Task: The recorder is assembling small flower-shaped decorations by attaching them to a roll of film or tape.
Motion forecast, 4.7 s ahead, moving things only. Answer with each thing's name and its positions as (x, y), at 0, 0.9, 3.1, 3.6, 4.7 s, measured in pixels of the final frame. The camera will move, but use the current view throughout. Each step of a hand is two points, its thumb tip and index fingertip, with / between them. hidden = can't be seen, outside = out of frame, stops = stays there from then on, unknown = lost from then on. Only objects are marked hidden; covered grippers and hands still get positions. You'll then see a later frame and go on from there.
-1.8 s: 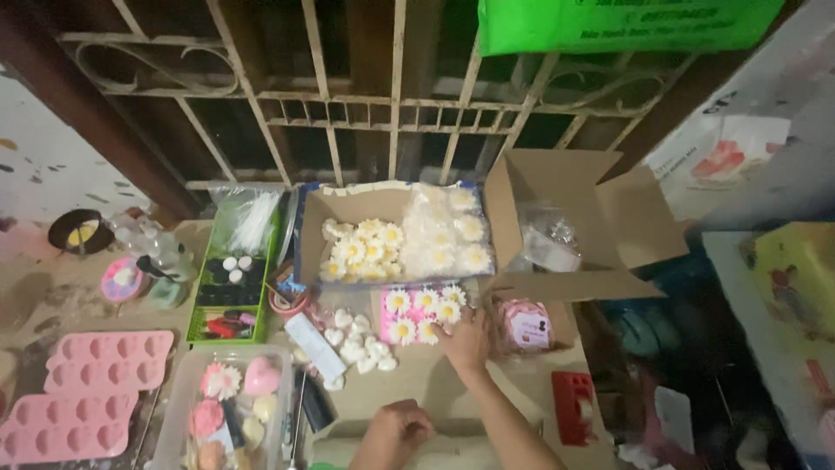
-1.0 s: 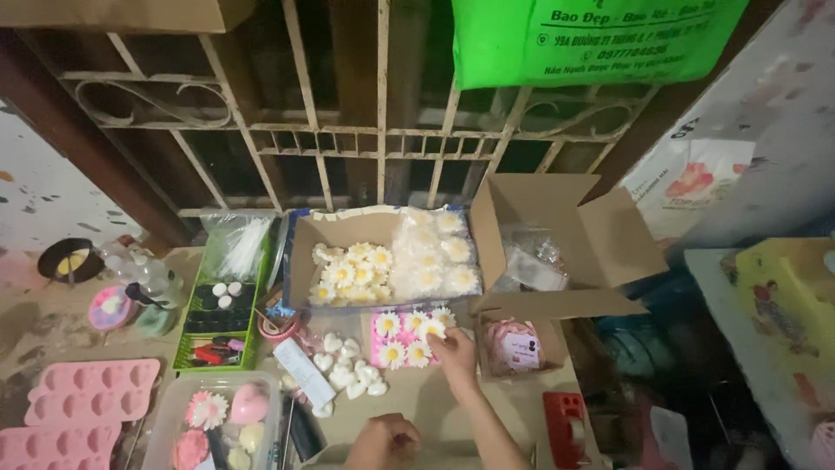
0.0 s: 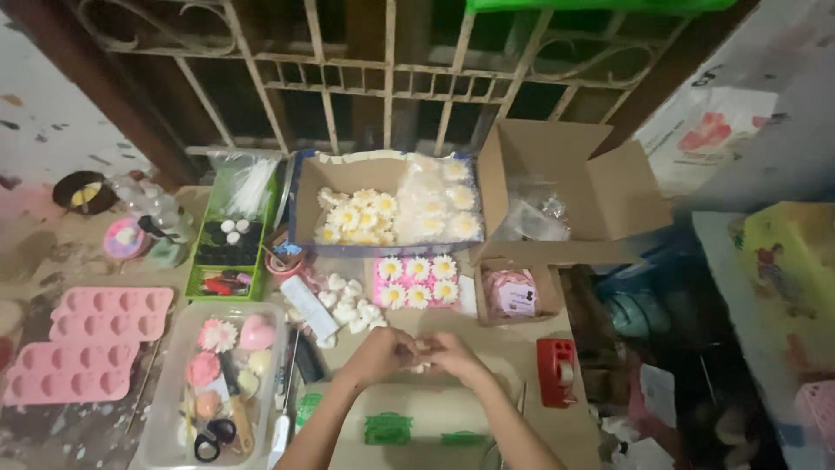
white daisy decoration with yellow center: (420, 364) (409, 387) (405, 378) (408, 372) (403, 363)
large metal scissors: (514, 420) (514, 420) hidden (479, 430) (399, 444)
right hand: (420, 354)/(417, 341) (409, 400)/(413, 343) unknown

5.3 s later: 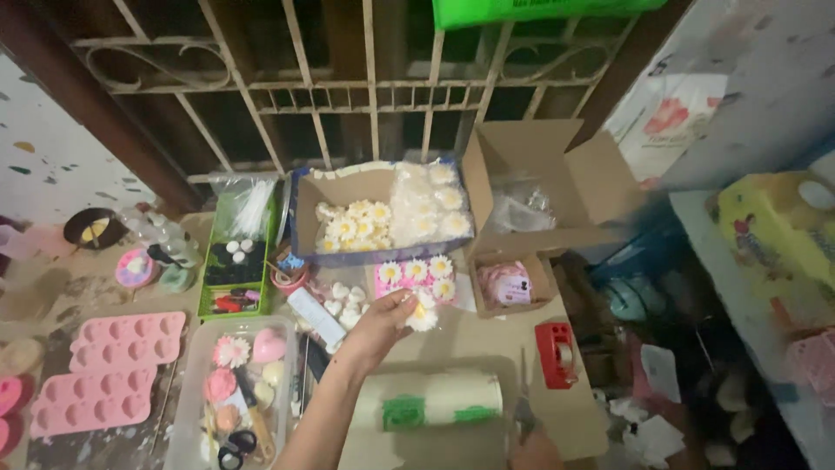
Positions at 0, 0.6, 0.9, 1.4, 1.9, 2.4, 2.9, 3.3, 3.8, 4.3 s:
white daisy decoration with yellow center: (420, 311) (451, 323) (456, 333) (461, 337) (489, 363) (477, 395) (462, 378) (449, 341) (447, 348) (451, 338)
large metal scissors: (523, 410) (535, 388) stops
left hand: (414, 299)/(422, 304) (436, 309)/(450, 311) (443, 316)/(456, 318) (446, 318)/(451, 322) (476, 351)/(485, 351) (472, 377)/(486, 368) (450, 370)/(467, 361) (452, 349)/(443, 329) (446, 355)/(438, 336) (453, 350)/(441, 324)

